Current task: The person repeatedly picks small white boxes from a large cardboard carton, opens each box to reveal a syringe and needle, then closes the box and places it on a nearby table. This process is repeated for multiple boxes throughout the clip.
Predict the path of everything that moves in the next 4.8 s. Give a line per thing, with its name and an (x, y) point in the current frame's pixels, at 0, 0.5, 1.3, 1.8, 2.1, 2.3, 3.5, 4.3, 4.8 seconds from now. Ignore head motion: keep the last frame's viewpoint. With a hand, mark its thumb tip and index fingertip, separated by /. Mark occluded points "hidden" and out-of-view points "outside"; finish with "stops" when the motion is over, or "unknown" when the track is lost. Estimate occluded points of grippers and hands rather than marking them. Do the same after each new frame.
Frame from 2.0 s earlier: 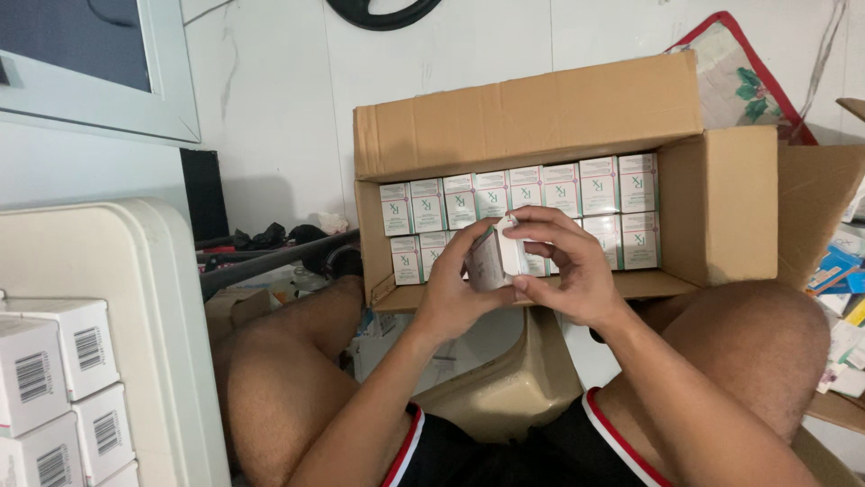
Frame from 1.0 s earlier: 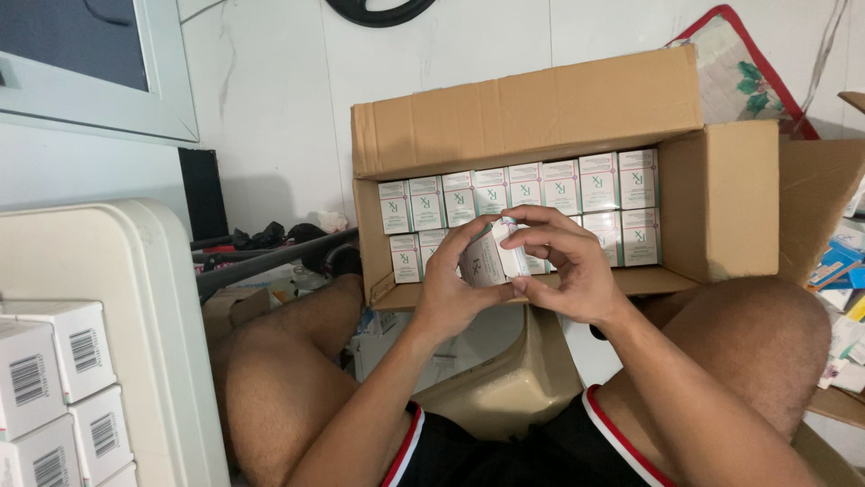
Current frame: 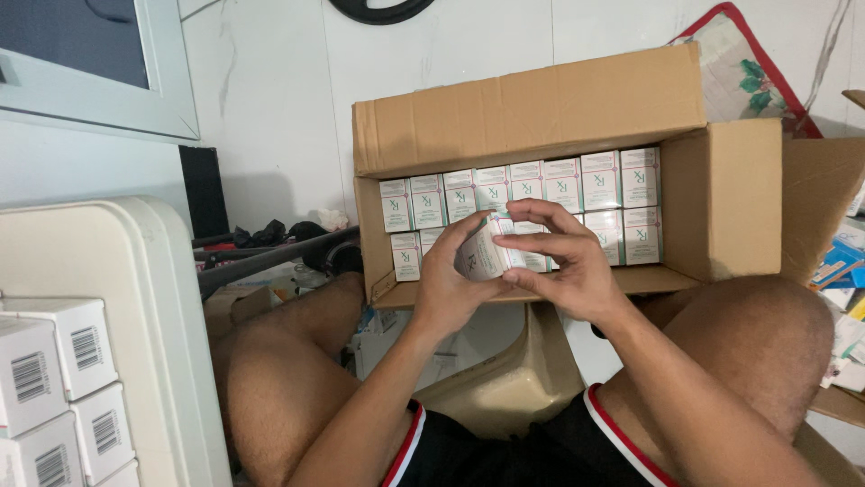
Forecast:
white Rx medicine box: (489, 249) (490, 242) (315, 381) outside outside outside outside stops
left hand: (515, 281)/(487, 212) (521, 275)/(479, 200) (273, 459)/(166, 336) outside outside outside (398, 248)/(405, 237) (370, 250)/(382, 241) (380, 253)/(392, 244)
right hand: (508, 279)/(500, 242) (510, 252)/(511, 232) (327, 477)/(268, 396) outside outside outside (475, 180)/(477, 172) (462, 247)/(463, 226) (458, 241)/(450, 195)

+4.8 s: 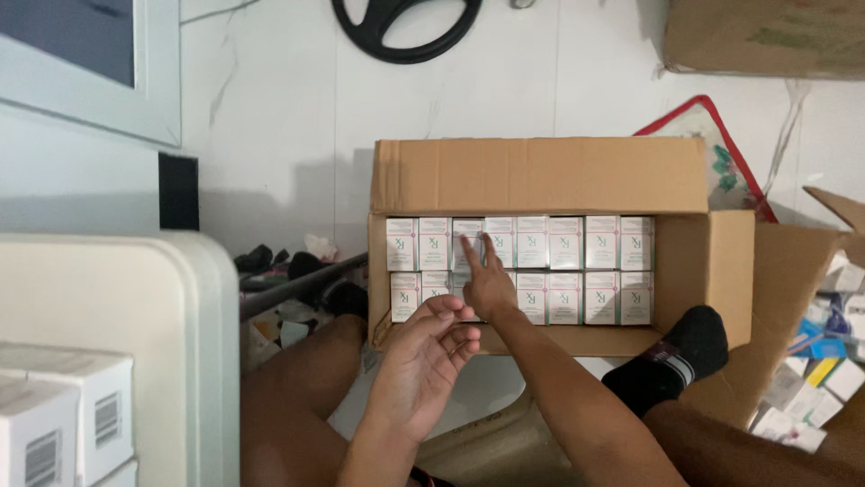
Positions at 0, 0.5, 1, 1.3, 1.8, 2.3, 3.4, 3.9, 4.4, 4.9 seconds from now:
white Rx medicine box: (464, 292) (464, 292) (464, 292) (464, 292) (470, 295) (487, 274) (496, 405) (540, 410) (530, 405) (540, 406)
left hand: (442, 318)/(452, 308) (464, 308)/(476, 303) (461, 310)/(472, 303) (461, 311)/(472, 304) (464, 305)/(476, 298) (494, 306)/(465, 266) (509, 425)/(469, 335) (472, 365)/(482, 307) (498, 405)/(460, 316) (516, 411)/(474, 329)
right hand: (471, 287)/(466, 241) (480, 279)/(468, 245) (481, 280)/(472, 236) (477, 274)/(479, 223) (473, 292)/(479, 266) (483, 273)/(491, 239) (580, 443)/(577, 363) (600, 418)/(584, 371) (625, 399)/(598, 303) (628, 407)/(602, 318)

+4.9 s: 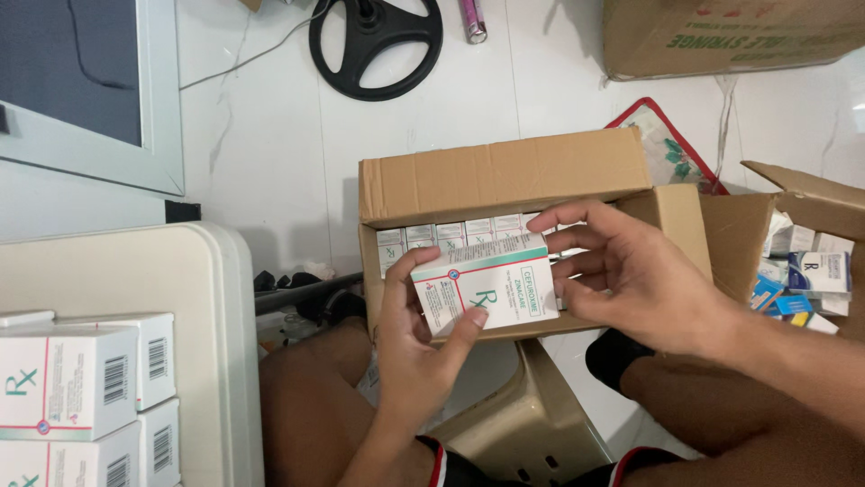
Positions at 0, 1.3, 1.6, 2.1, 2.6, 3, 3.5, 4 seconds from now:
white Rx medicine box: (485, 285) (475, 302) (473, 309) (486, 323) (479, 328) (457, 339) (496, 346) (529, 352)
left hand: (479, 312)/(439, 254) (513, 328)/(460, 268) (529, 337)/(455, 266) (546, 379)/(470, 272) (549, 378)/(476, 275) (540, 364)/(464, 273) (545, 389)/(473, 274) (540, 399)/(500, 300)
right hand: (562, 293)/(533, 230) (546, 335)/(542, 321) (552, 344)/(544, 329) (564, 364)/(541, 342) (588, 389)/(563, 349) (557, 359)/(531, 306) (558, 383)/(524, 296) (564, 389)/(520, 291)

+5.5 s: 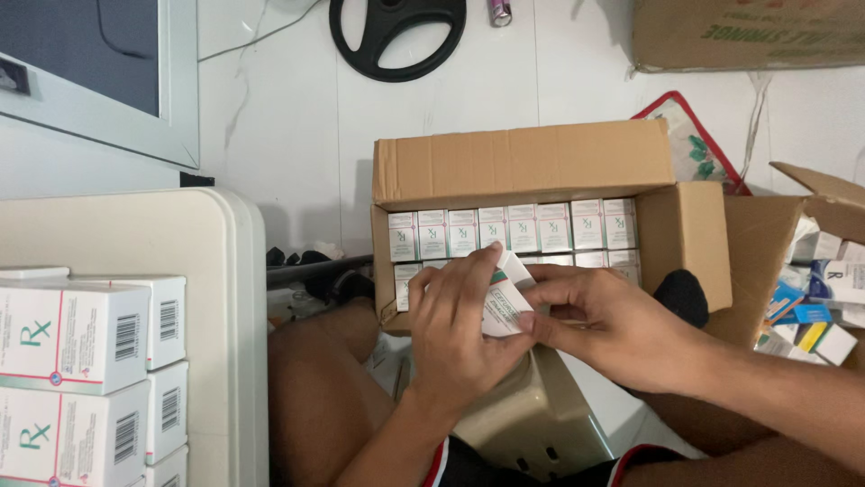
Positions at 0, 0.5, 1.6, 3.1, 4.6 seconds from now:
white Rx medicine box: (500, 298) (497, 303) (516, 323) (520, 326) (523, 331)
white plastic tray with vials: hidden (514, 278) (547, 269) (560, 273) (566, 286)
left hand: (538, 319)/(489, 250) (524, 312)/(473, 251) (546, 331)/(507, 274) (552, 331)/(523, 275) (555, 335)/(528, 284)
right hand: (526, 318)/(511, 321) (531, 290)/(533, 308) (542, 273)/(537, 252) (544, 308)/(529, 240) (560, 264)/(544, 263)

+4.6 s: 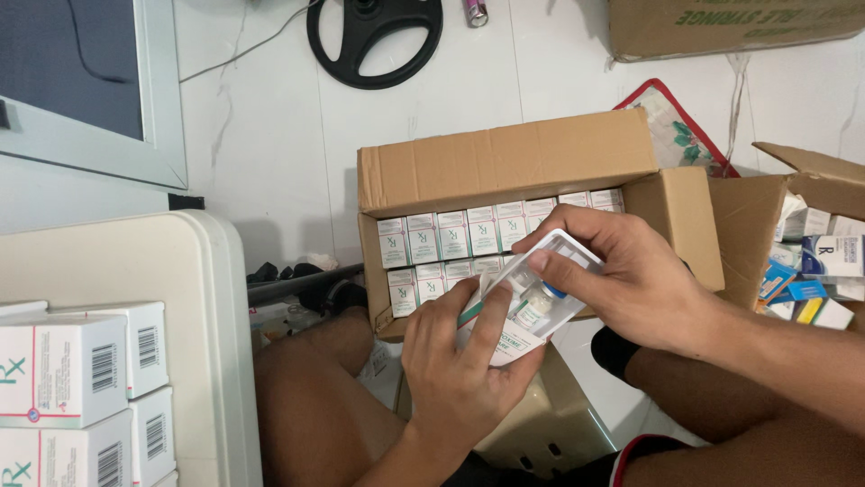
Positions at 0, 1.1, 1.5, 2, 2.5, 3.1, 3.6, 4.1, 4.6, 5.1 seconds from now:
white Rx medicine box: (504, 333) (503, 333) (462, 316) (453, 327) (448, 353) (449, 363) (473, 323) (491, 318) (477, 326) (480, 319)
white plastic tray with vials: (545, 284) (544, 288) (505, 265) (474, 306) (440, 360) hidden hidden hidden hidden hidden
left hand: (539, 334)/(504, 285) (539, 333)/(493, 289) (505, 313)/(430, 267) (517, 331)/(428, 269) (517, 376)/(416, 312) (514, 393)/(421, 348) (525, 381)/(459, 269) (528, 361)/(474, 288) (521, 334)/(446, 278) (520, 330)/(456, 287)
right hand: (536, 262)/(522, 263) (517, 295)/(512, 276) (543, 275)/(524, 212) (526, 351)/(514, 293) (501, 454)/(473, 400) (538, 449)/(481, 418) (537, 369)/(493, 323) (512, 350)/(498, 237) (502, 348)/(471, 263) (506, 324)/(484, 270)

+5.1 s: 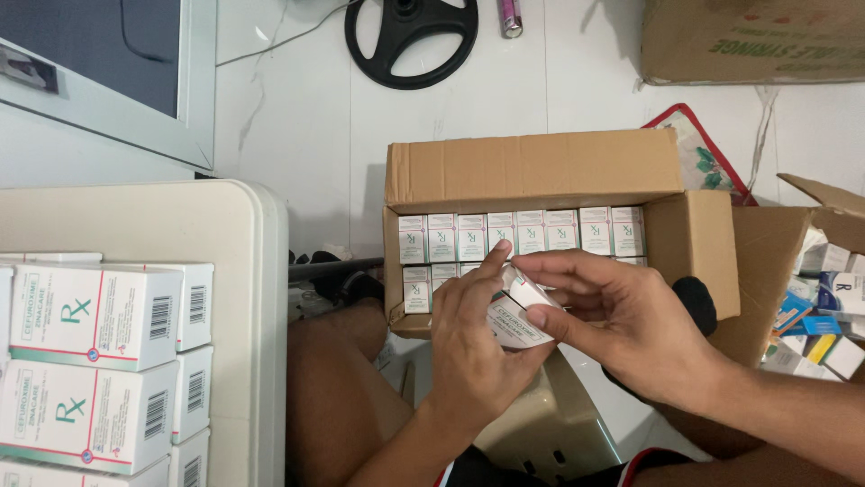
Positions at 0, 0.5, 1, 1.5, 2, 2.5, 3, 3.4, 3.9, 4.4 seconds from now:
white Rx medicine box: (516, 311) (517, 310) (520, 308) (520, 308) (505, 294) (516, 310) (404, 269) (158, 214) (21, 235) outside
left hand: (552, 326)/(500, 276) (551, 323)/(500, 281) (562, 320)/(510, 298) (559, 325)/(519, 295) (543, 309)/(481, 281) (509, 304)/(487, 266) (279, 301)/(254, 281) outside outside outside
right hand: (542, 318)/(522, 265) (536, 315)/(549, 310) (541, 307)/(537, 300) (543, 305)/(541, 290) (529, 335)/(522, 300) (548, 293)/(521, 270) (417, 443)/(322, 299) (132, 423)/outside outside outside

